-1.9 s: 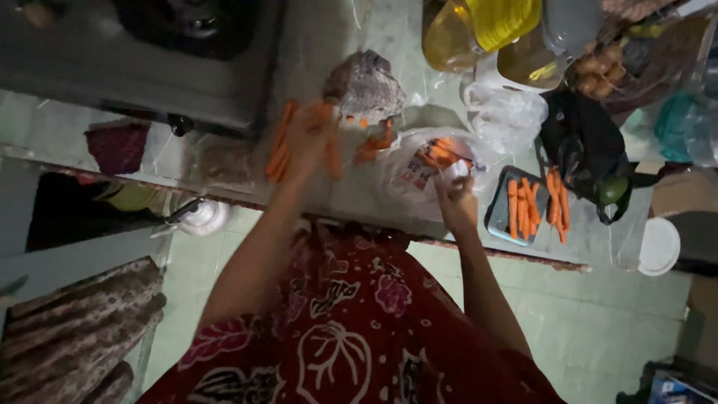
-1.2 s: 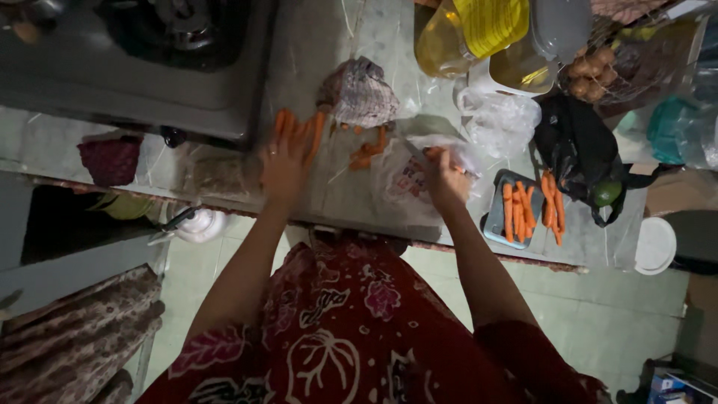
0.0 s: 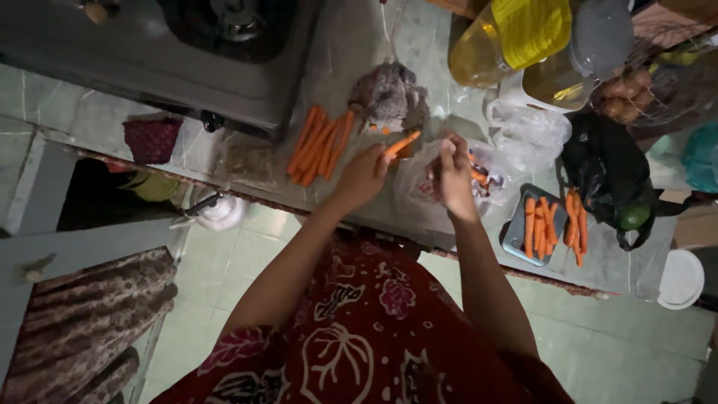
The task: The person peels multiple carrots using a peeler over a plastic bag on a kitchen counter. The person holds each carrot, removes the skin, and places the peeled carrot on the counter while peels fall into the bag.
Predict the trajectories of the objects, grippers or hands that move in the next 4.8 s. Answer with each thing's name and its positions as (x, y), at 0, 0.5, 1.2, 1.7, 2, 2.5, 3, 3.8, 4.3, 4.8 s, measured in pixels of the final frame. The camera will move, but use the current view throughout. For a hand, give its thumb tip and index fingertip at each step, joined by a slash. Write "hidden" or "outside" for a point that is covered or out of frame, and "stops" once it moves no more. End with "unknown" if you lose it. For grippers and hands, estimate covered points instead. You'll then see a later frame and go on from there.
kitchen knife: (439, 166) (408, 138) (380, 138) (407, 183) (426, 197) (506, 175) (447, 176) (514, 125) (518, 132) (453, 142)
slender tapered carrot: (401, 145) (416, 142) (395, 153) (380, 147) (391, 136) (329, 135) hidden hidden hidden hidden
long thick carrot: hidden hidden hidden hidden hidden hidden hidden (457, 127) (459, 129) (472, 140)
left hand: (388, 156)/(390, 155) (403, 150)/(404, 148) (385, 156)/(382, 166) (383, 138)/(389, 122) (363, 109)/(387, 105) (350, 130)/(333, 106) (320, 153)/(319, 130) (448, 163)/(453, 148) (439, 154)/(439, 138) (446, 161)/(449, 152)
right hand: (435, 147)/(444, 136) (418, 167)/(427, 141) (393, 157)/(395, 154) (396, 152)/(389, 152) (424, 154)/(417, 151) (473, 167)/(503, 158) (436, 186)/(468, 182) (456, 146)/(489, 135) (513, 157)/(514, 141) (457, 174)/(483, 138)

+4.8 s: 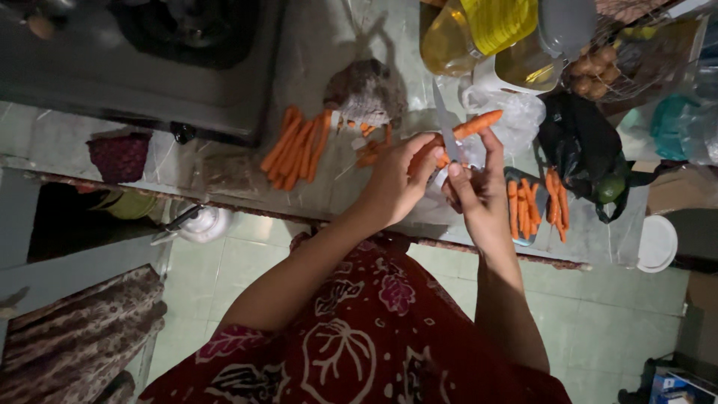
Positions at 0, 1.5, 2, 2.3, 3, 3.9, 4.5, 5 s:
kitchen knife: (448, 132) (509, 136) (460, 143) (430, 147) (431, 144) (428, 125) (425, 133) (421, 148)
long thick carrot: (467, 130) (426, 141) (397, 124) (401, 130) (399, 142) (388, 149) (376, 133) (373, 134)
left hand: (440, 153)/(443, 143) (411, 136)/(433, 152) (398, 127)/(417, 122) (401, 136)/(416, 127) (419, 152)/(422, 140) (411, 153)/(412, 142) (384, 139)/(387, 122) (378, 135)/(384, 129)
right hand: (452, 167)/(478, 128) (519, 155)/(510, 139) (470, 176)/(483, 149) (434, 185)/(464, 146) (433, 179)/(465, 140) (428, 165)/(450, 133) (434, 143)/(424, 131) (422, 165)/(441, 130)

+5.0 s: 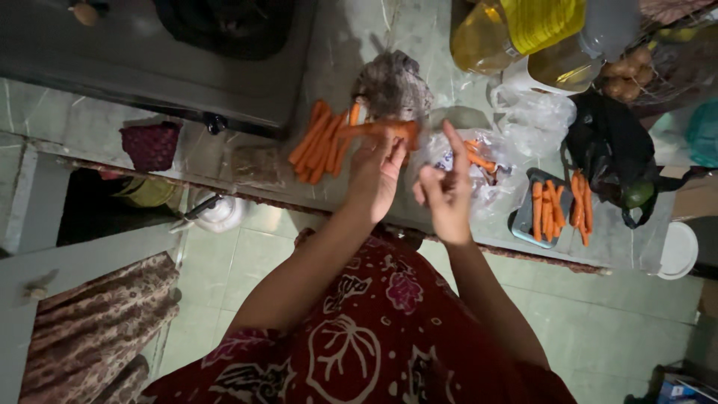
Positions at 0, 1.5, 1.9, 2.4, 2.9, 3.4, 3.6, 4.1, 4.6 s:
kitchen knife: (427, 146) (417, 110) (421, 184) (421, 132) (426, 130) (427, 124) (411, 123) (432, 153) hidden
long thick carrot: (379, 131) (381, 128) (391, 129) (387, 133) (385, 134) (388, 134) (386, 129) (388, 126) (401, 129)
left hand: (384, 132)/(390, 126) (376, 131)/(395, 136) (384, 130)/(401, 130) (399, 139)/(409, 129) (403, 145)/(412, 131) (404, 142)/(415, 132) (397, 135)/(410, 133) (388, 136)/(403, 130) (394, 134)/(421, 126)
right hand: (429, 163)/(449, 127) (425, 145)/(435, 134) (417, 146)/(416, 145) (421, 166)/(441, 127) (429, 163)/(441, 133) (430, 160)/(443, 147) (421, 160)/(436, 148) (436, 136)/(434, 134) (417, 152)/(410, 159)

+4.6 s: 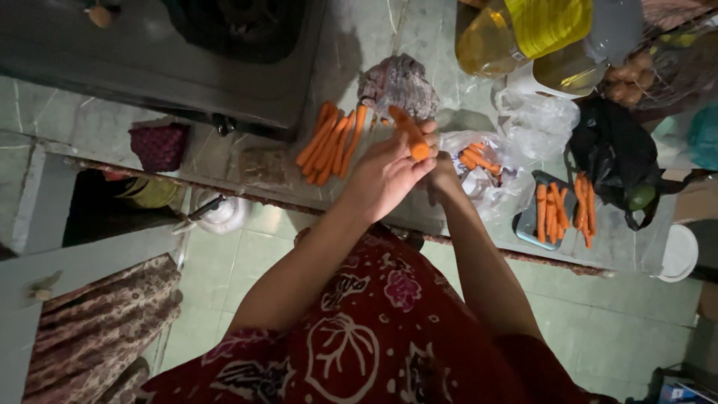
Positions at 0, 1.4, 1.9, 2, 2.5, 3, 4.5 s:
kitchen knife: hidden hidden hidden (488, 185) (555, 185) (561, 169) (459, 151)
short thin carrot: hidden (388, 151) (421, 163) (465, 176) (544, 195) hidden hidden
straight slender carrot: hidden hidden hidden hidden (423, 167) (460, 177) hidden
left hand: (403, 136)/(429, 129) (387, 172)/(383, 173) (418, 188)/(413, 181) (451, 196)/(447, 186) (413, 177)/(422, 161) (426, 167)/(421, 176) (331, 155)/(317, 141)
right hand: (422, 155)/(415, 161) (517, 178)/(549, 157) (467, 202)/(497, 188) (460, 201)/(491, 186) (538, 209)/(567, 201) (531, 193)/(551, 176) (458, 172)/(484, 150)

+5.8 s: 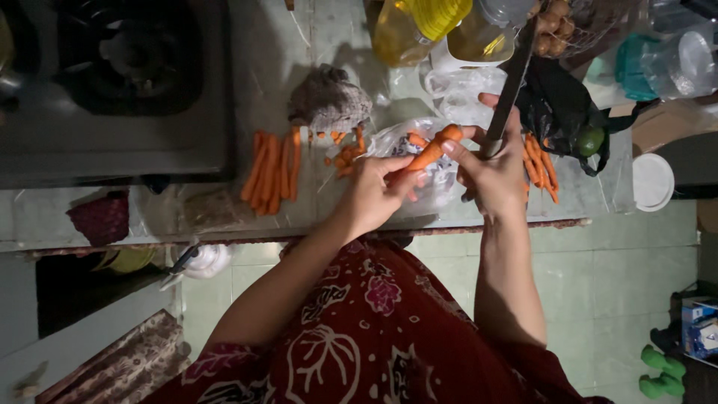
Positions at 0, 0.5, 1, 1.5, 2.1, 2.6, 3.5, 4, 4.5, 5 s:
kitchen knife: (509, 92) (512, 92) (501, 94) (440, 120) (376, 147) (368, 137) (384, 122) (395, 112) (455, 82) (373, 154)
fat tapered carrot: (430, 153) (428, 160) (419, 148) (365, 125) (347, 139) (340, 143) (344, 133) (372, 135) (398, 146) (387, 140)
left hand: (419, 177)/(426, 165) (412, 174)/(437, 181) (419, 175)/(426, 158) (371, 138)/(385, 128) (355, 145)/(367, 137) (351, 147)/(358, 141) (359, 152)/(361, 134) (375, 160)/(368, 143) (377, 167)/(377, 144) (375, 167)/(375, 158)
right hand: (445, 145)/(486, 98) (464, 131)/(489, 90) (469, 126)/(492, 89) (458, 153)/(470, 118) (386, 172)/(398, 137) (374, 158)/(381, 136) (376, 133)/(375, 125) (417, 131)/(431, 88) (427, 122)/(423, 98) (393, 179)/(432, 124)

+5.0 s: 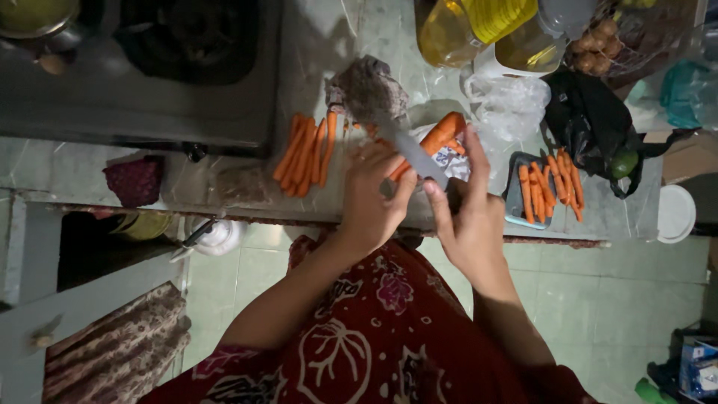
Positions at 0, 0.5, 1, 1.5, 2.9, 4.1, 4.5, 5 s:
kitchen knife: (415, 155) (421, 149) (435, 135) (438, 124) hidden (572, 132) (540, 118) (423, 116)
fat tapered carrot: (432, 141) (443, 146) (439, 156) (425, 168) hidden hidden hidden hidden
long curved carrot: hidden hidden hidden hidden hidden (480, 165) (475, 150) (412, 136)
left hand: (416, 168)/(417, 159) (424, 175)/(425, 158) (430, 179)/(430, 154) (430, 176)/(431, 154) (426, 187)/(437, 171) (439, 166)/(445, 187) (450, 182)/(464, 161) (412, 143)/(411, 129)
right hand: (432, 183)/(482, 131) (435, 179)/(490, 128) (452, 171)/(495, 128) (456, 165)/(491, 126) (510, 202)/(520, 184) (510, 151)/(532, 121) (484, 151)/(512, 108) (434, 146)/(443, 113)

